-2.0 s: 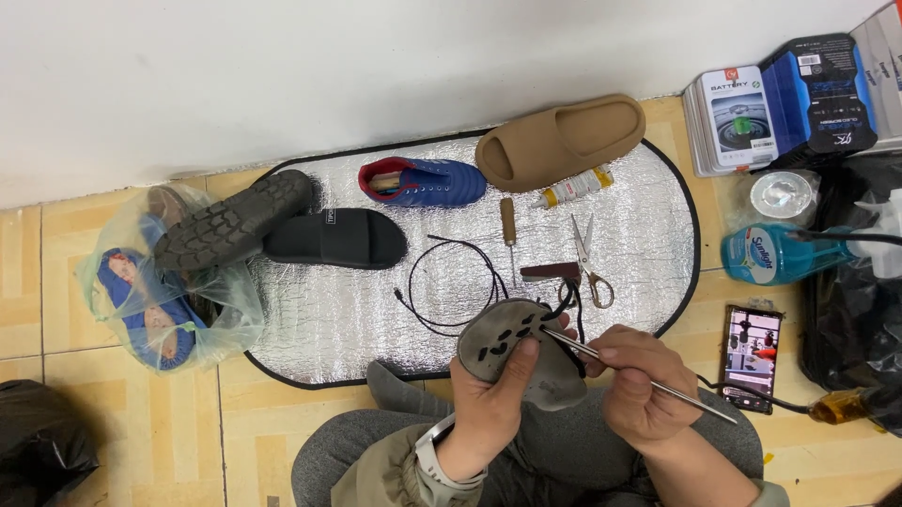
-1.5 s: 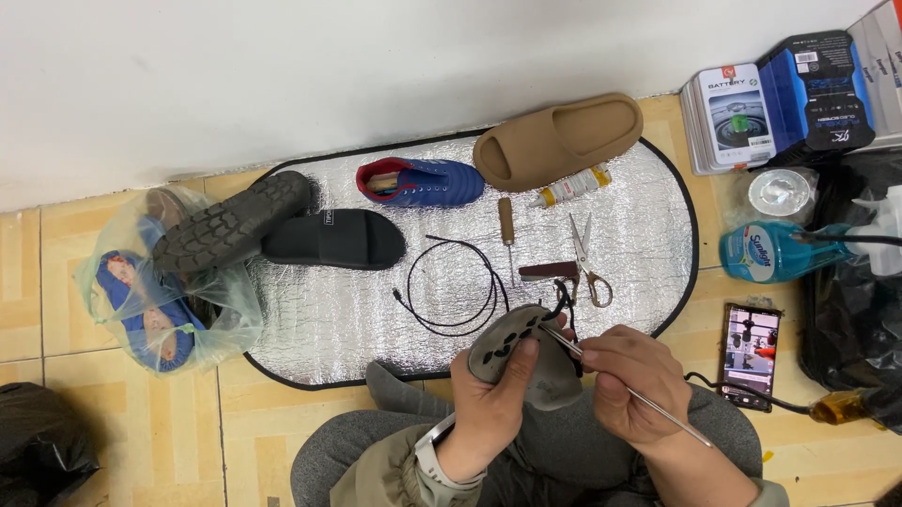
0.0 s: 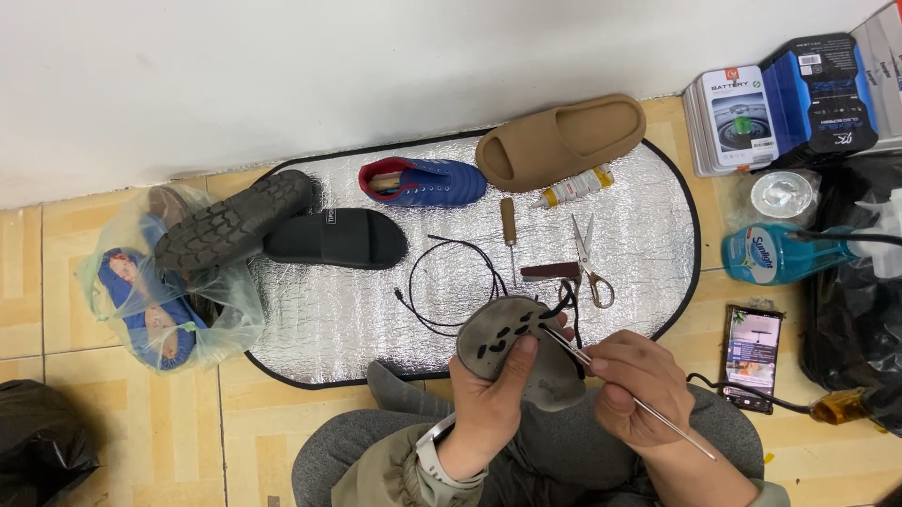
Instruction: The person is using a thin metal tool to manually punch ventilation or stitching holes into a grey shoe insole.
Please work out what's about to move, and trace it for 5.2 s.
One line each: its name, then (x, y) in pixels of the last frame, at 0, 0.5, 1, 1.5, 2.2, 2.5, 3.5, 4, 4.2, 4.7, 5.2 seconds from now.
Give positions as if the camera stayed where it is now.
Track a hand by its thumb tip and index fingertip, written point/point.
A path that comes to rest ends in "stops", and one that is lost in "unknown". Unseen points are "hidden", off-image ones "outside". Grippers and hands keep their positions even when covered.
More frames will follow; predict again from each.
right hand: (603, 386)/(599, 364) (591, 379)/(588, 364) (599, 391)/(591, 372) (589, 380)/(588, 360) (591, 381)/(587, 364) (591, 388)/(590, 367) (585, 385)/(585, 368) (596, 388)/(592, 370) (593, 384)/(588, 366) (591, 389)/(590, 370) (588, 379)/(586, 366)

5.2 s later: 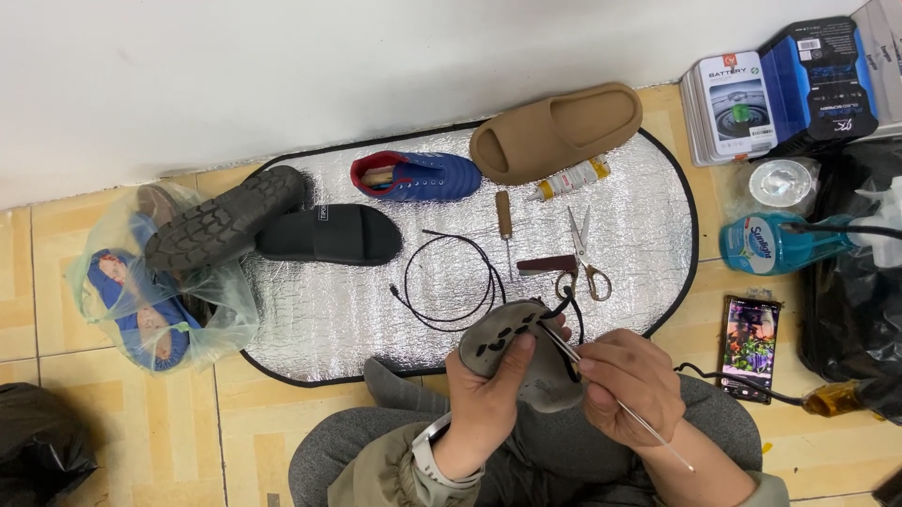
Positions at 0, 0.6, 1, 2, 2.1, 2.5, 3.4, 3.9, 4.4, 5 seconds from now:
grey insole threaded with black lace: (520, 353) (506, 337) (510, 342) (509, 346) (509, 346) (507, 347) (507, 346) (508, 336) (492, 318) (498, 329)
long metal tweezers: (615, 396) (627, 410) (591, 390) (597, 390) (599, 392) (601, 392) (603, 389) (601, 398) (722, 364) (806, 341)
left hand: (532, 339)/(539, 311) (505, 332)/(502, 303) (497, 352)/(509, 310) (503, 359)/(513, 326) (503, 360)/(515, 325) (506, 355)/(518, 301) (506, 352)/(513, 302) (496, 336)/(498, 295) (471, 314)/(483, 272) (479, 314)/(483, 281)
right hand: (586, 380)/(584, 366) (600, 402)/(597, 377) (567, 379)/(568, 360) (575, 381)/(575, 361) (578, 381)/(576, 363) (579, 377)/(574, 364) (583, 377)/(577, 360) (581, 398)/(576, 376) outside (803, 345)/(804, 329)

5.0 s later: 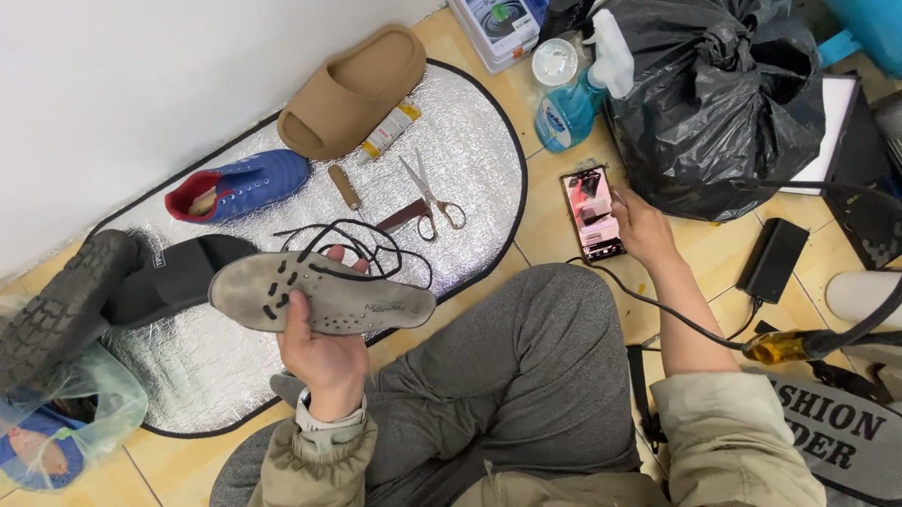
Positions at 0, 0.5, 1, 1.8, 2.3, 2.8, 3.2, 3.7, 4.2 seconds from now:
long metal tweezers: (620, 200) (670, 228) (596, 234) (389, 253) (408, 261) (392, 281) (386, 279) (393, 281) (403, 279)
left hand: (290, 290)/(289, 258) (286, 290)/(291, 260) (301, 303)/(299, 268) (296, 295)/(311, 261) (324, 285)/(311, 261) (322, 278)/(311, 249) (326, 285)/(311, 256) (328, 283)/(319, 256) (333, 286)/(325, 257)
right hand: (617, 204)/(617, 192) (658, 218)/(642, 226) (786, 293)/(765, 277) (366, 274)/(367, 256) (388, 266)/(378, 258) (374, 279)/(368, 273) (366, 273)/(361, 268) (369, 276)/(365, 268) (379, 278)/(376, 261)

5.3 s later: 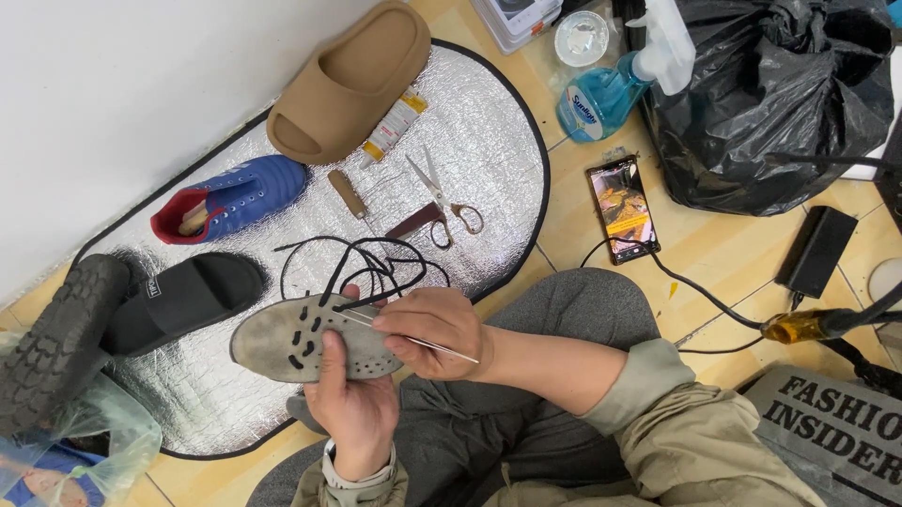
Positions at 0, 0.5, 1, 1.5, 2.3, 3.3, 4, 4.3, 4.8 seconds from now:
right hand: (382, 337)/(378, 322) (381, 334)/(377, 323) (382, 341)/(379, 325) (379, 336)/(376, 325) (383, 336)/(379, 323) (379, 334)/(376, 322) (382, 334)/(377, 322) (392, 336)/(384, 328) (398, 330)/(398, 318)

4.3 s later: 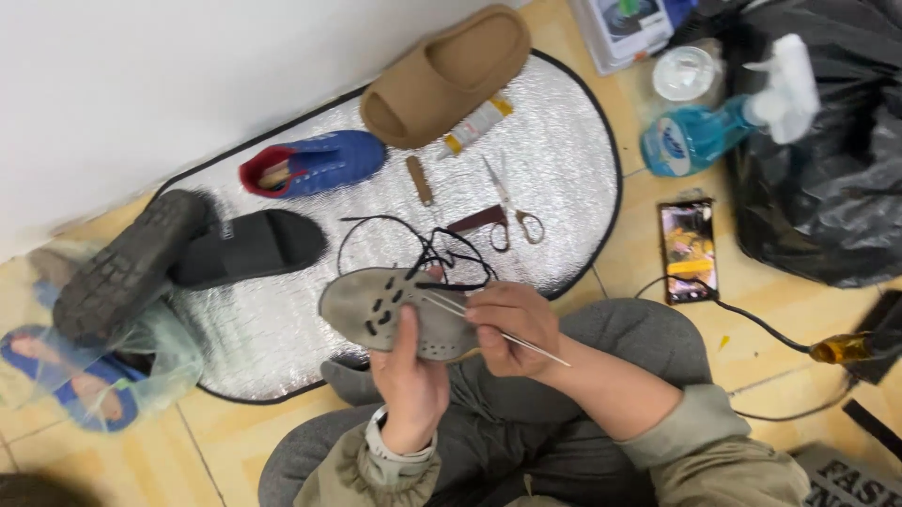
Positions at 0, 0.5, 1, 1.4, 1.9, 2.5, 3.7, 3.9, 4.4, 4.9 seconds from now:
left hand: (410, 314)/(403, 278) (407, 315)/(413, 286) (409, 315)/(413, 286) (409, 317)/(414, 291) (413, 318)/(414, 294) (418, 320)/(416, 291) stops
right hand: (477, 324)/(471, 314) (482, 319)/(481, 307) (480, 313)/(476, 307) (481, 322)/(480, 312) (484, 322)/(483, 312) (486, 331)/(485, 320) (490, 331)/(492, 318) stops

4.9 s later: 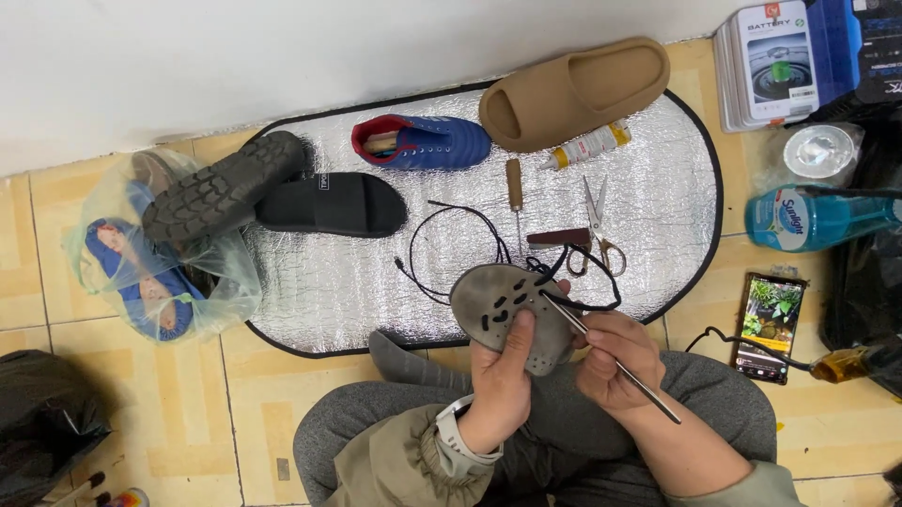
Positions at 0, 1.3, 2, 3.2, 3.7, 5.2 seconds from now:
right hand: (597, 348)/(599, 336) (597, 350)/(598, 338) (597, 351)/(600, 340) (595, 351)/(600, 339) (575, 340)/(580, 331) (579, 347)/(588, 336)

